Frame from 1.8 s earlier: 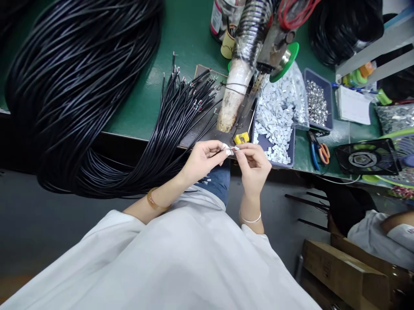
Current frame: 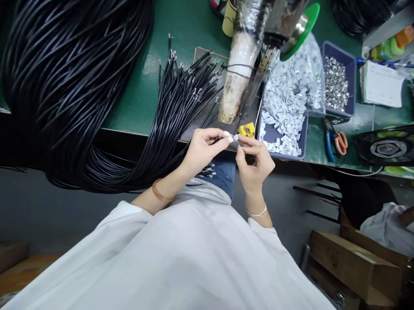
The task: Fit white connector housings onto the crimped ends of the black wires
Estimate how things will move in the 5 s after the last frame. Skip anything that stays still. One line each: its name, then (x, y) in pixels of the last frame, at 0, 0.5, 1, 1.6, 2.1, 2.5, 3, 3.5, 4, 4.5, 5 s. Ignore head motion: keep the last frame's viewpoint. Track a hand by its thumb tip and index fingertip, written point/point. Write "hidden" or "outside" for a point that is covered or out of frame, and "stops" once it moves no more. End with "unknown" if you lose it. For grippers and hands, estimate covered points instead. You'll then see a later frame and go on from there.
black wire: (217, 139) (218, 133) (217, 134) (217, 138) (217, 157) hidden hidden hidden hidden hidden hidden
white connector housing: (236, 138) (241, 131) (240, 132) (239, 135) (240, 160) hidden hidden hidden hidden hidden hidden
black wire: hidden hidden hidden hidden hidden hidden (201, 134) (220, 147) stops
white connector housing: hidden hidden hidden hidden hidden hidden hidden (281, 128) (240, 141) (237, 140) (236, 142)
left hand: (236, 140)/(232, 141) (235, 132)/(235, 136) (233, 134)/(235, 136) (231, 139)/(236, 138) (232, 150)/(232, 161) (213, 136)/(226, 161) (206, 129)/(204, 135) (236, 149)/(235, 147) (244, 149)/(236, 150) (246, 149)/(235, 154) (243, 152)/(234, 155)
right hand: (240, 150)/(239, 152) (240, 144)/(239, 147) (239, 142)/(238, 143) (238, 142)/(237, 143) (310, 149)/(320, 144) (282, 131)/(282, 133) (280, 131)/(278, 133) (281, 133)/(282, 137) (244, 143)/(241, 146) (240, 146)/(238, 145) (240, 150)/(237, 148)

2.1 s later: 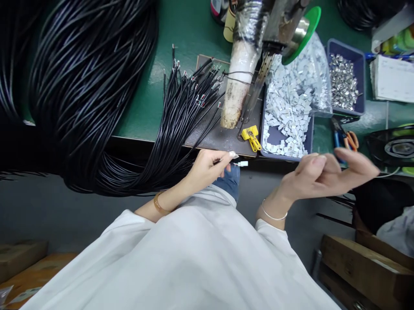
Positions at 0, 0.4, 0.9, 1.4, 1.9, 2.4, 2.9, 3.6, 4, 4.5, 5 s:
black wire: hidden hidden (203, 140) (223, 151) (224, 150) (225, 151) (224, 152) (224, 158) (221, 146) stops
white connector housing: hidden hidden hidden (285, 130) (243, 145) (240, 144) (239, 146) (239, 143) (238, 145) (245, 143) (260, 141)
left hand: (235, 154)/(235, 165) (216, 142)/(229, 165) (208, 135)/(207, 141) (239, 154)/(238, 151) (247, 153)/(239, 154) (249, 154)/(239, 158) (246, 156)/(237, 159) (244, 165)/(240, 163) (239, 149)/(235, 151) (241, 149)/(236, 153) (235, 150)/(233, 152)
right hand: (315, 153)/(324, 148) (287, 133)/(286, 135) (285, 133)/(282, 135) (285, 135)/(287, 139) (247, 147)/(244, 150) (243, 150)/(241, 149) (243, 153)/(240, 152) (246, 149)/(244, 151) (246, 156)/(243, 154) (245, 152)/(242, 150) (259, 152)/(258, 148)

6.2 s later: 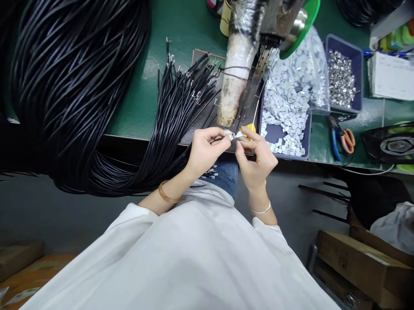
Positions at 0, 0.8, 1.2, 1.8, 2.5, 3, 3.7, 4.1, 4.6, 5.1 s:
black wire: hidden hidden hidden hidden hidden (201, 125) (220, 151) (221, 154) (219, 151) (216, 146)
white connector housing: hidden hidden hidden hidden hidden hidden (238, 143) (236, 146) (237, 146) (249, 140)
left hand: (233, 137)/(234, 140) (233, 140)/(234, 141) (234, 142)/(233, 145) (232, 141)/(234, 144) (212, 132)/(209, 122) (209, 129)/(208, 123) (243, 154)/(234, 159) (241, 161)/(237, 159) (235, 157)/(233, 156) (235, 148)/(233, 148)
right hand: (239, 145)/(237, 145) (250, 141)/(250, 142) (261, 146)/(264, 144) (240, 145)/(240, 149) (295, 134)/(298, 136) (287, 129)/(288, 135) (241, 149)/(239, 148) (239, 154)/(238, 154) (240, 153)/(238, 153) (251, 152)/(248, 148)

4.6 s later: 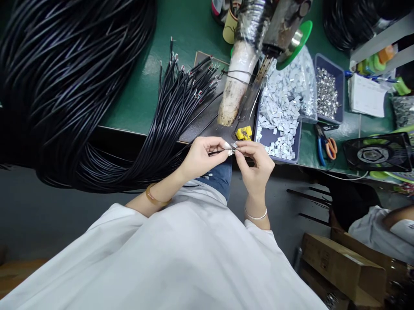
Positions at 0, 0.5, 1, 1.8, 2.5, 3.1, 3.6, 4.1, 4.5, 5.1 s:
black wire: (217, 150) (215, 144) (215, 139) (217, 136) (217, 146) (218, 140) (217, 137) (217, 137) (218, 137) hidden
white connector housing: (235, 146) (247, 140) (234, 139) (238, 135) (237, 144) (236, 136) (237, 135) (239, 135) (239, 135) (237, 166)
left hand: (232, 156)/(231, 155) (234, 147)/(232, 147) (234, 142)/(231, 144) (234, 137)/(231, 140) (234, 149)/(234, 151) (231, 142)/(231, 142) (233, 139)/(231, 140) (232, 138)/(233, 140) (232, 139)/(233, 140) (221, 146)/(223, 144)
right hand: (237, 153)/(236, 152) (248, 152)/(247, 147) (239, 150)/(240, 151) (237, 149)/(236, 151) (239, 148)/(237, 149) (238, 146)/(236, 146) (238, 146)/(236, 145) (238, 145)/(238, 146) (237, 144)/(236, 144) (262, 144)/(267, 146)

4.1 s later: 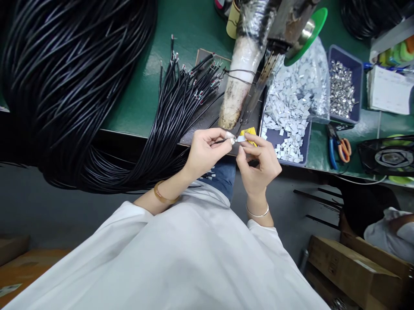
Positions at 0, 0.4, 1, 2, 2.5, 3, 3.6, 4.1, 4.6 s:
white connector housing: (241, 139) (241, 139) (239, 171) hidden hidden hidden hidden hidden hidden
black wire: hidden hidden (209, 149) (216, 151) (220, 153) (221, 152) (219, 153) (215, 146) (217, 141)
white connector housing: hidden hidden hidden (248, 145) (238, 146) (237, 144) (237, 145) (243, 144) (239, 140)
left hand: (234, 142)/(235, 143) (234, 143)/(235, 144) (223, 149)/(225, 147) (232, 154)/(232, 150) (243, 159)/(234, 157) (239, 155)/(233, 157) (238, 154)/(232, 156) (239, 149)/(233, 150) (235, 144)/(234, 144)
right hand: (241, 149)/(240, 150) (239, 148)/(239, 148) (267, 147)/(272, 149) (248, 150)/(247, 152) (239, 152)/(238, 152) (239, 152)/(238, 152) (242, 154)/(240, 154) (245, 155)/(244, 154) (238, 150)/(238, 150)

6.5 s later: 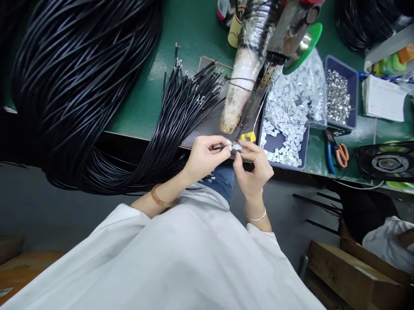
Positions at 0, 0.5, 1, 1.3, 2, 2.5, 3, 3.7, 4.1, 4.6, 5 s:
black wire: hidden hidden hidden hidden (209, 109) (254, 210) (217, 155) (221, 154) (221, 155) (221, 158) (220, 165)
white connector housing: hidden hidden hidden hidden hidden hidden (272, 142) (237, 149) (236, 152) (235, 151) (233, 156)
left hand: (231, 150)/(233, 151) (231, 152)/(228, 159) (233, 147)/(236, 149) (232, 149)/(234, 152) (210, 130)/(213, 122) (251, 208)/(257, 203) (230, 158)/(232, 153) (243, 158)/(233, 162) (240, 159)/(230, 165) (243, 164)/(234, 165) (236, 171)/(230, 173)
right hand: (237, 155)/(238, 156) (264, 160)/(267, 158) (239, 152)/(239, 153) (242, 154)/(243, 155) (277, 139)/(277, 141) (273, 146)/(274, 147) (270, 145)/(275, 152) (240, 155)/(237, 155) (240, 159)/(235, 157) (237, 158)/(238, 157) (237, 166)/(238, 163)

